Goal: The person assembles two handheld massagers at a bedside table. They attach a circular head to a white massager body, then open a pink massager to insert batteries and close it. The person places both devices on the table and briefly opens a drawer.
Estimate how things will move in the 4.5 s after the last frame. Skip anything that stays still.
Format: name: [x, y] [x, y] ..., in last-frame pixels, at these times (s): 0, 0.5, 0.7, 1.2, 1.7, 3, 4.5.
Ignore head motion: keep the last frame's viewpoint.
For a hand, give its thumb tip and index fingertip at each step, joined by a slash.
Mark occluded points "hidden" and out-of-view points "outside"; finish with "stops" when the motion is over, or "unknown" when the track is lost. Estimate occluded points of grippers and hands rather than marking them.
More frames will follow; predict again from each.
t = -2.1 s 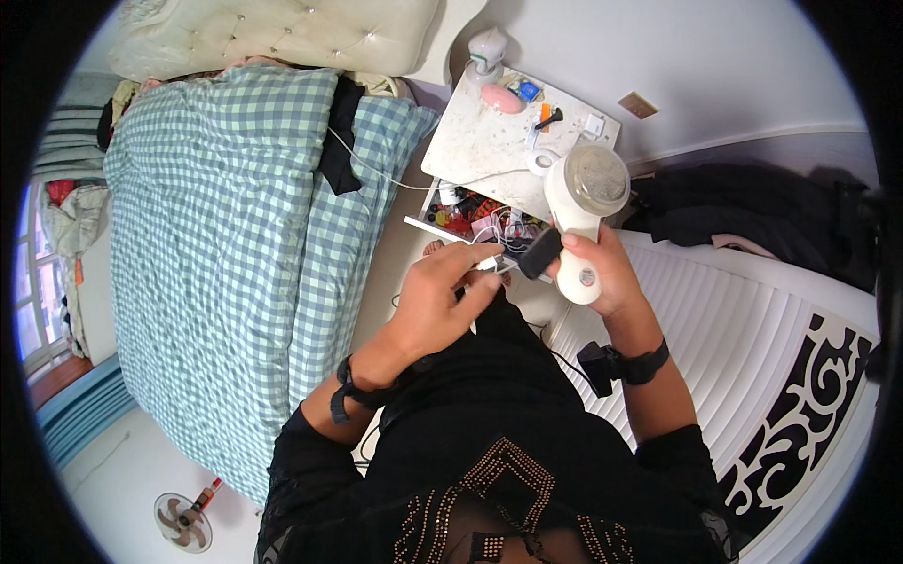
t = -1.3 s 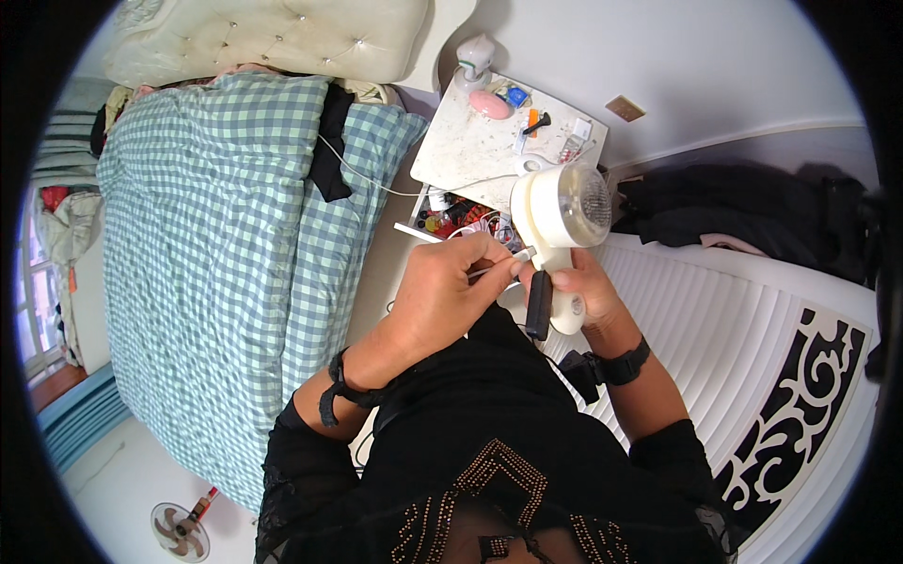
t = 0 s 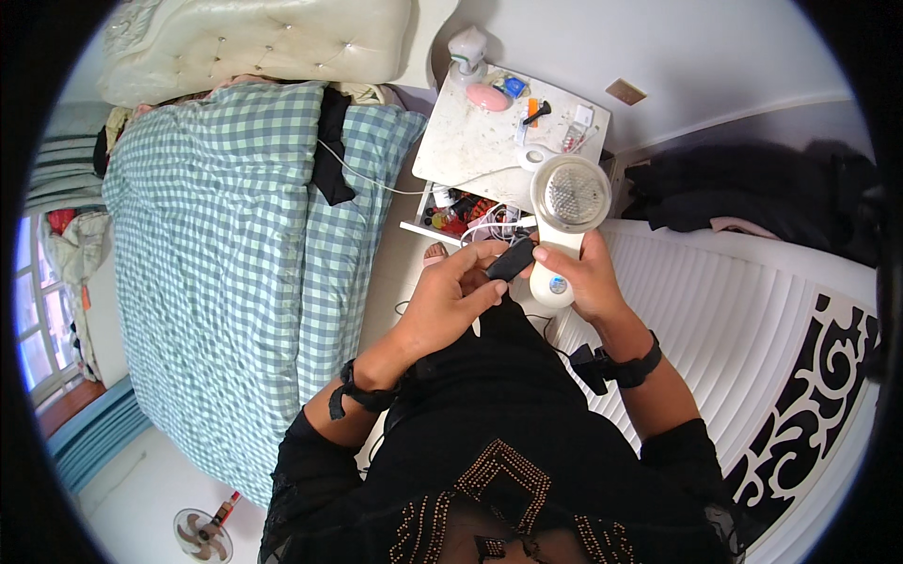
white handheld massager body: [559, 241] [559, 248] [559, 257] [588, 274] [583, 265] [580, 271] [634, 269]
clear round cap with metal mesh: [573, 193] [568, 202] [561, 219] [605, 244] [612, 240] [585, 288] [651, 273]
white charging cable: [487, 226] [495, 229] [501, 234] [530, 237] [523, 216] [534, 233] [597, 196]
small black rectangular device: [511, 259] [512, 265] [516, 274] [557, 269] [538, 274] [476, 150] [476, 150]
left hand: [503, 289]/[507, 249] [505, 291]/[514, 254] [510, 296]/[518, 263] [498, 278]/[505, 263] [532, 292]/[543, 264] [512, 197]/[514, 200] [608, 95]/[606, 94]
right hand: [535, 252]/[534, 231] [537, 259]/[543, 234] [539, 263]/[549, 241] [568, 275]/[569, 270] [567, 267]/[561, 264] [576, 299]/[568, 269] [624, 277]/[623, 262]

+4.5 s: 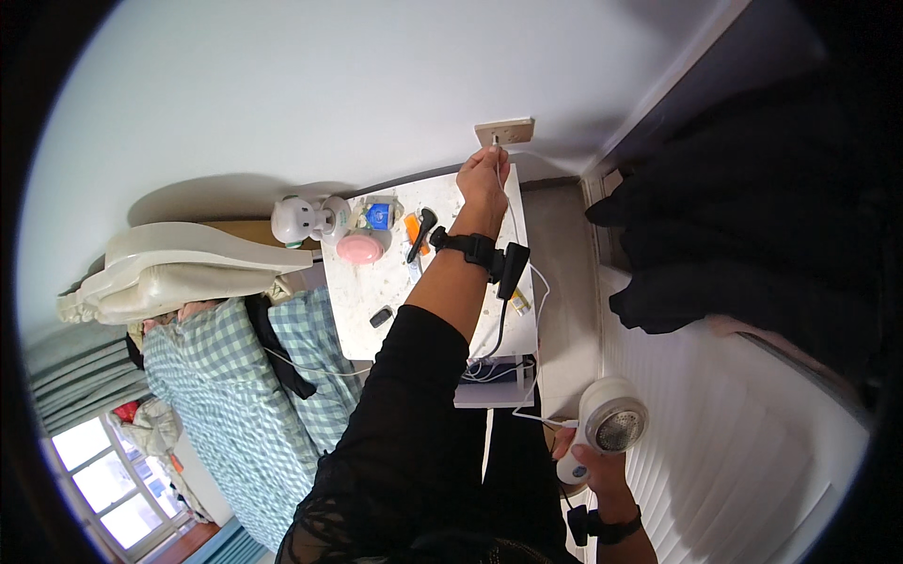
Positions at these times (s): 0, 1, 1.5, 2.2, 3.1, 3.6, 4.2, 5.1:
white handheld massager body: [588, 430] [598, 386] [556, 394] [494, 421] [482, 415] [503, 409] [504, 404] [498, 411]
clear round cap with metal mesh: [618, 426] [634, 363] [579, 361] [506, 384] [451, 388] [510, 369] [519, 365] [506, 372]
white charging cable: [540, 303] [538, 314] [513, 368] [459, 393] [447, 415] [462, 402] [469, 389] [465, 397]
left hand: [492, 145]/[490, 145] [474, 156]/[476, 154] [444, 346]/[453, 341] [460, 415]/[456, 415] [440, 405]/[441, 395] [434, 397]/[437, 391] [426, 393]/[431, 391] [425, 395]/[430, 393]
right hand: [569, 452]/[571, 426] [613, 392]/[579, 393] [591, 383]/[536, 392] [520, 404]/[476, 410] [497, 414]/[469, 412] [525, 398]/[487, 401] [523, 396]/[489, 395] [521, 396]/[482, 398]

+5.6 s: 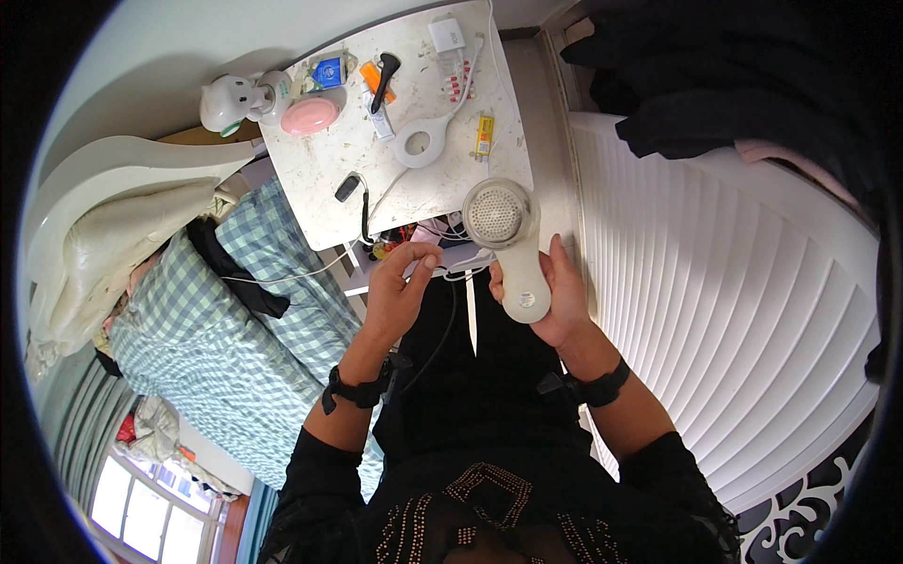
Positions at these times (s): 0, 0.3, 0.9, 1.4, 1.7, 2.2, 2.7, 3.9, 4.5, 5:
clear round cap with metal mesh: [497, 213] [464, 235] [456, 244] [455, 250] [504, 220] [521, 211] [517, 217] [478, 239] [463, 252] [456, 255]
white charging cable: [478, 263] [478, 271] [446, 274] [444, 277] [469, 267] [472, 260] [480, 259] [482, 274] [515, 214] [504, 196]
right hand: [555, 234]/[500, 248] [541, 243]/[496, 259] [536, 248]/[494, 252] [536, 249]/[494, 260] [545, 240]/[504, 250] [549, 237]/[506, 247] [543, 241]/[496, 252] [539, 249]/[501, 268] [523, 257]/[497, 266] [520, 261]/[494, 272]

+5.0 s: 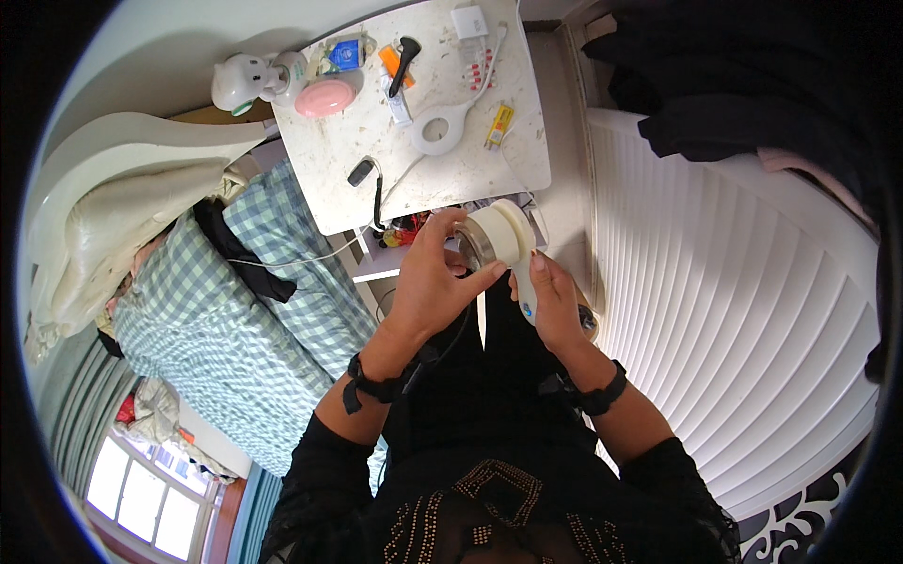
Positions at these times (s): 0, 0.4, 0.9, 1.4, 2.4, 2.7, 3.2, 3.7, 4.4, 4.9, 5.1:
white handheld massager body: [521, 257] [553, 249] [551, 261] [566, 251] [649, 224] [617, 239] [596, 254] [515, 203] [488, 185] stops
clear round cap with metal mesh: [473, 245] [449, 255] [448, 260] [450, 258] [449, 258] [462, 259] [482, 255] [421, 202] [390, 159] stops
small white spoked disc: hidden [520, 222] [523, 231] [540, 228] hidden hidden hidden hidden hidden [530, 175] [530, 175]
white charging cable: [523, 188] [496, 255] [496, 265] [511, 258] [577, 134] [550, 194] [550, 196] [475, 214] [514, 176] stops
left hand: [498, 266]/[464, 217] [427, 229]/[456, 224] [421, 237]/[457, 223] [423, 236]/[458, 223] [425, 240]/[457, 225] [445, 253]/[463, 222] [483, 277]/[477, 211] [410, 213]/[411, 177] [399, 227]/[395, 202] [436, 328]/[444, 317] [434, 327]/[440, 316]
right hand: [538, 255]/[510, 264] [577, 239]/[540, 251] [574, 242]/[532, 249] [592, 244]/[554, 249] [652, 230]/[644, 217] [639, 238]/[598, 232] [621, 246]/[575, 240] [533, 197]/[507, 199] [485, 198]/[499, 189] [558, 231]/[559, 226] [542, 213]/[543, 209]

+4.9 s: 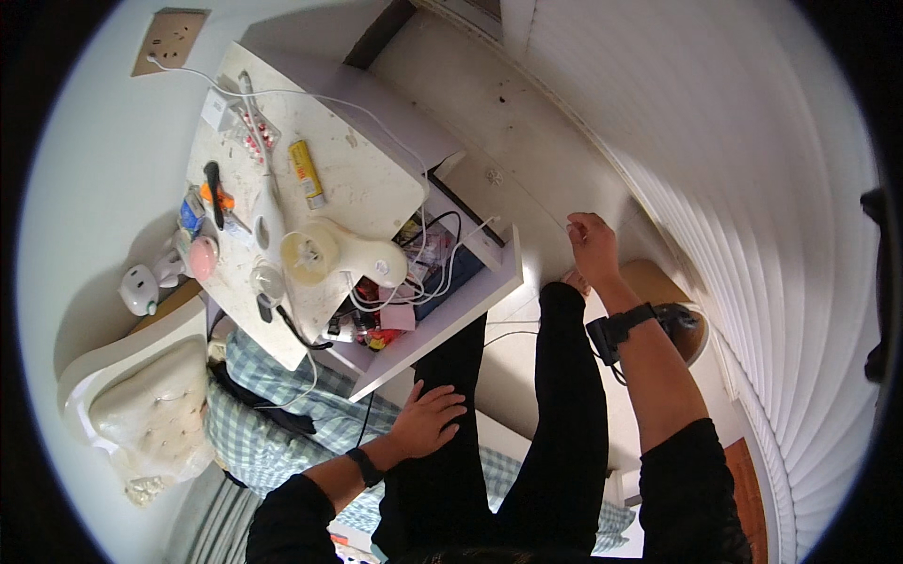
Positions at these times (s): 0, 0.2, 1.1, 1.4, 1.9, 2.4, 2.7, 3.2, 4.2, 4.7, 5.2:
white handheld massager body: [343, 252] [343, 252] [343, 252] [343, 252] [343, 252] [343, 252] [343, 252] [343, 252] [306, 273] [302, 279] [298, 285]
small white spoked disc: [495, 176] [495, 176] [498, 181] [528, 173] [377, 340] [285, 329] [261, 290] [252, 277] [215, 312] [214, 313] [206, 321]
white charging cable: [425, 211] [425, 211] [425, 211] [425, 211] [425, 211] [425, 211] [425, 211] [425, 211] [337, 312] [334, 316] [329, 320]
left hand: [455, 428]/[463, 410] [452, 427]/[459, 410] [440, 441]/[449, 427] [457, 437]/[465, 423] [432, 406]/[402, 370] [353, 354]/[309, 301] [337, 296]/[298, 266] [341, 279]/[297, 251] [239, 320]/[261, 300] [239, 320]/[263, 297] [255, 324]/[249, 295]
right hand: [568, 226]/[568, 218] [549, 212]/[548, 205] [510, 182]/[513, 183] [550, 181]/[548, 185] [474, 323]/[477, 322] [378, 303]/[386, 304] [355, 263]/[367, 263] [389, 242]/[394, 227] [318, 323]/[315, 261] [318, 323]/[301, 259] [314, 335]/[297, 269]

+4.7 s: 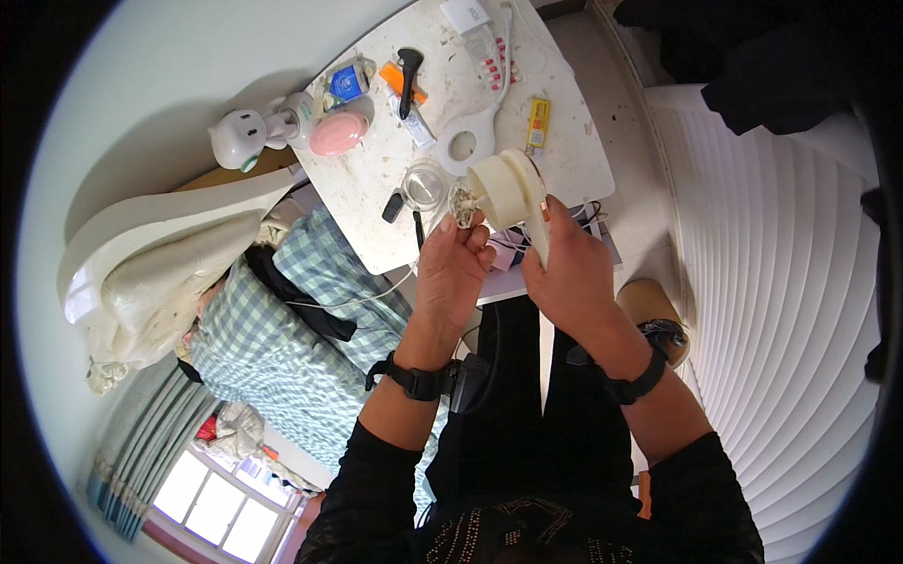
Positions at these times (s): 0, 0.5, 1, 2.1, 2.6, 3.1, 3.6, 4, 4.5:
white handheld massager body: [528, 210] [520, 212] [562, 227] [542, 224] [532, 229] [532, 231] [536, 241] [541, 254] [557, 249]
clear round cap with metal mesh: [425, 185] [425, 185] [425, 185] [473, 225] [488, 229] [489, 229] [497, 237] [509, 239] [530, 216]
small white spoked disc: [463, 207] [458, 210] [536, 198] [503, 217] hidden hidden hidden hidden hidden
white charging cable: [512, 244] [503, 246] [525, 243] [521, 248] [578, 223] [577, 222] [579, 222] [578, 223] [512, 256]
left hand: [442, 218]/[464, 206] [475, 230]/[448, 197] [445, 219]/[400, 180] [495, 262]/[474, 188] [509, 259]/[479, 190] [513, 257]/[483, 193] [519, 264]/[492, 199] [516, 272]/[522, 209] [496, 323]/[488, 292]
right hand: [537, 250]/[546, 198] [527, 258]/[536, 203] [558, 256]/[557, 224] [543, 265]/[553, 224] [535, 274]/[546, 235] [534, 277]/[544, 236] [537, 284]/[546, 238] [538, 283]/[544, 240] [578, 225]/[543, 232]

